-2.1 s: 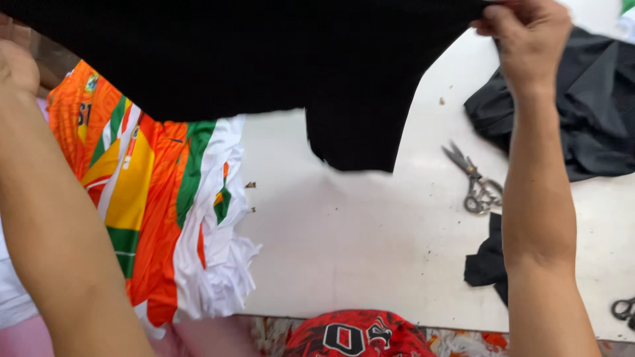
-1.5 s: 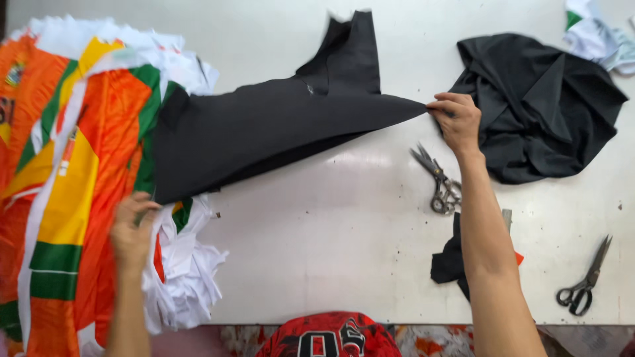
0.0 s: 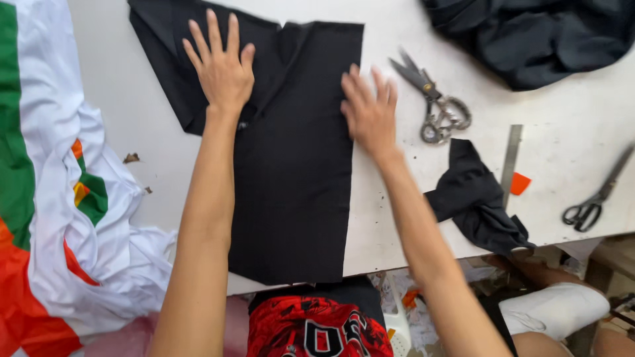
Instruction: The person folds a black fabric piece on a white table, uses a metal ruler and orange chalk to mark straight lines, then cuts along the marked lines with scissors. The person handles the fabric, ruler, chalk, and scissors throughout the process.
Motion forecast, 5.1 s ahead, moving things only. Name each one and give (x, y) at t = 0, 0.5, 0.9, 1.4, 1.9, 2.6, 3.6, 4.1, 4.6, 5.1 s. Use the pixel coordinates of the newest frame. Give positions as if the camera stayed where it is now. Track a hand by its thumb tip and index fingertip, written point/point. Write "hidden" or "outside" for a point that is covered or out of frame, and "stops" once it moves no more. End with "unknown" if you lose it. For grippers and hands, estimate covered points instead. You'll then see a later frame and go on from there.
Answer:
large black fabric piece: (283, 139) (284, 155) (284, 155) (293, 142) (291, 124) (281, 114) (280, 143) (292, 151) (303, 198) (292, 157)
left hand: (253, 45)/(233, 14) (243, 69)/(213, 51) (258, 271)/(258, 268) (259, 267)/(257, 262) (259, 263)/(257, 260) (247, 265)/(248, 265) (350, 125)/(349, 94) (321, 248)/(311, 211) (295, 292)/(292, 283) (272, 279)/(281, 273)
right hand: (345, 105)/(344, 80) (368, 96)/(375, 75) (350, 276)/(347, 271) (342, 275)/(341, 271) (342, 267)/(343, 263) (348, 282)/(354, 282) (341, 307)/(344, 308) (348, 314)/(350, 314) (353, 316)/(353, 317) (380, 285)/(377, 285)

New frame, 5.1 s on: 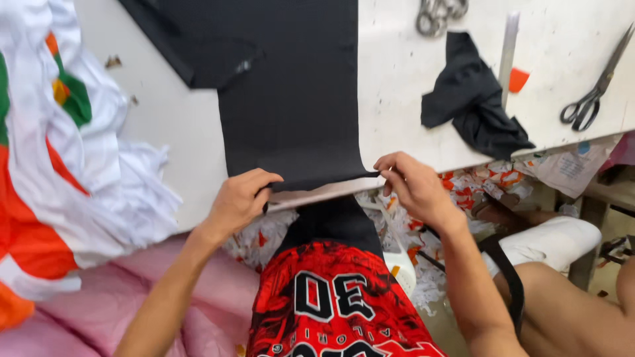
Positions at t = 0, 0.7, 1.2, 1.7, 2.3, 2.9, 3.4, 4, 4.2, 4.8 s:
large black fabric piece: (283, 79) (266, 9) (262, 4) (254, 3) (257, 50) stops
metal ruler: (508, 64) (508, 64) (508, 64) (508, 64) (502, 78) outside (341, 75) (336, 49) (342, 44) (342, 44)
small black fabric scrap: (470, 99) (470, 99) (470, 99) (470, 99) (470, 99) (470, 99) (470, 99) (470, 99) (470, 99) (505, 102)
left hand: (270, 187)/(279, 180) outside outside (307, 9)/outside (305, 63)/(283, 21) (316, 116)/(305, 80) (326, 130)/(306, 99) (355, 97)/(343, 53) (361, 90)/(346, 47) (367, 94)/(356, 45)
right hand: (382, 169)/(379, 170) outside outside (342, 31)/(355, 1) (497, 82)/(509, 82) outside (345, 50)/(352, 46) (402, 124)/(407, 107) (366, 126)/(362, 103) (449, 117)/(462, 97)

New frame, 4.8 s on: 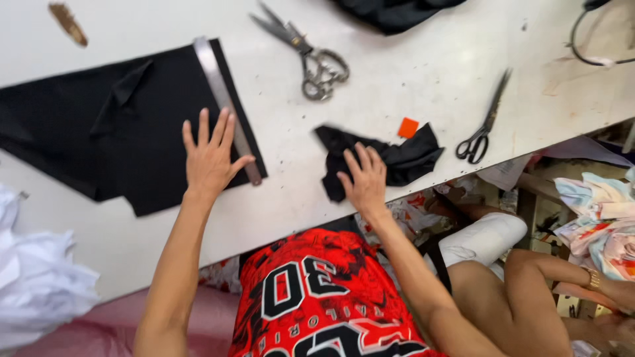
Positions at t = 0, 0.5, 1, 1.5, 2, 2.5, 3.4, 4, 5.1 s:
metal ruler: (228, 111) (228, 111) (228, 111) (228, 111) (228, 111) (228, 111) (224, 112) (220, 112) (211, 119)
orange tailor's chalk: (408, 128) (402, 127) (305, 111) (210, 59) (205, 55) (230, 123) (295, 201) (285, 198) (294, 192)
small black fabric scrap: (379, 161) (357, 165) stops
left hand: (253, 162)/(233, 119) (244, 163)/(217, 114) (245, 162)/(219, 113) (245, 163)/(219, 113) (244, 164)/(220, 113) (244, 163)/(219, 113) (255, 186)/(241, 188) (244, 168)/(220, 137) (238, 173)/(235, 180)
right hand: (341, 169)/(349, 151) (401, 128)/(417, 124) (306, 112)/(311, 106) (214, 54)/(214, 46) (210, 50)/(210, 48) (232, 121)/(236, 123) (293, 202)/(296, 192) (285, 199)/(286, 188) (294, 192)/(293, 181)

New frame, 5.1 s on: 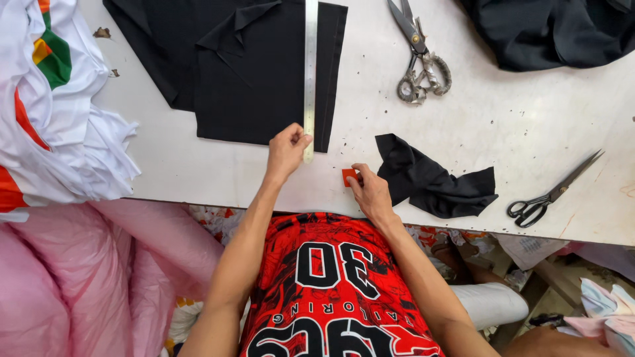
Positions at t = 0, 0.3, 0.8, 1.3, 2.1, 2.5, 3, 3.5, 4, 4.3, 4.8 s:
orange tailor's chalk: (350, 178) (348, 179) (337, 189) (328, 188) (328, 188) (328, 188) (326, 187) (327, 184) (325, 148) (299, 114) (295, 20)
left hand: (310, 137)/(304, 142) (306, 132)/(300, 137) (309, 137)/(312, 77) (308, 136)/(314, 78) (309, 136)/(314, 77) (309, 135)/(316, 77) (309, 136)/(315, 77) (309, 136)/(315, 77) (315, 125)/(309, 84) (303, 111)/(302, 114) (292, 17)/(287, 32)
right hand: (349, 177)/(353, 167) (348, 179)/(351, 168) (337, 190)/(342, 180) (328, 190)/(333, 180) (329, 189)/(334, 180) (329, 188)/(333, 179) (327, 186)/(332, 179) (327, 183)/(332, 177) (326, 149)/(331, 140) (305, 110)/(311, 101) (318, 100)/(312, 60)

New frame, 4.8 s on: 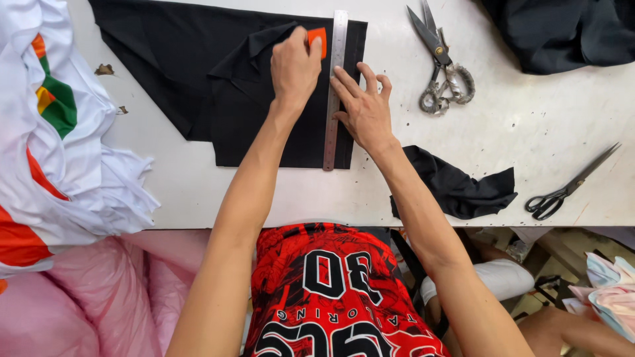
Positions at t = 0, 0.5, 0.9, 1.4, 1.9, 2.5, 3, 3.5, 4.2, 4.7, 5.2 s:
metal ruler: (334, 91) (334, 91) (334, 91) (334, 91) (334, 93) (313, 92) stops
orange tailor's chalk: (316, 42) (328, 14) (323, 158) (332, 185) (322, 179) (304, 181) (304, 180) (303, 180) (294, 176) (286, 93) (305, 7)
left hand: (313, 39)/(308, 55) (321, 19)/(319, 25) (323, 159)/(319, 164) (328, 187)/(330, 192) (318, 179)/(322, 183) (299, 181)/(303, 184) (299, 181)/(302, 186) (298, 180)/(301, 185) (289, 174)/(293, 178) (282, 91)/(284, 100) (305, 12)/(298, 19)
right hand: (339, 117)/(334, 79) (340, 119)/(335, 83) (340, 119)/(337, 80) (351, 45)/(351, 17) (367, 22)/(349, 10) (360, 25)/(354, 33) (360, 28)/(361, 36) unknown

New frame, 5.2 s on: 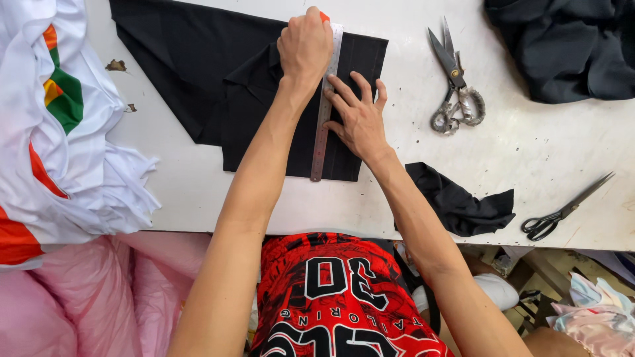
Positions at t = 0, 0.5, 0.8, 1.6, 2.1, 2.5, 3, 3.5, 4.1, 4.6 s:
metal ruler: (326, 103) (326, 103) (326, 103) (326, 103) (324, 107) (303, 102) stops
orange tailor's chalk: (324, 17) (307, 176) (301, 189) (298, 162) (304, 188) (284, 190) stops
left hand: (323, 21)/(316, 28) (308, 176)/(304, 184) (299, 189)/(297, 195) (293, 160)/(290, 165) (300, 188)/(301, 194) (277, 194)/(279, 196) stops
right hand: (328, 126)/(328, 91) (327, 129)/(327, 92) (328, 128)/(327, 93) (334, 89)/(329, 70) (359, 33)/(339, 30) (340, 21)/(321, 18) (349, 29)/(336, 35) (354, 31)/(356, 47) (356, 33)/(358, 51) (347, 34)/(316, 22)

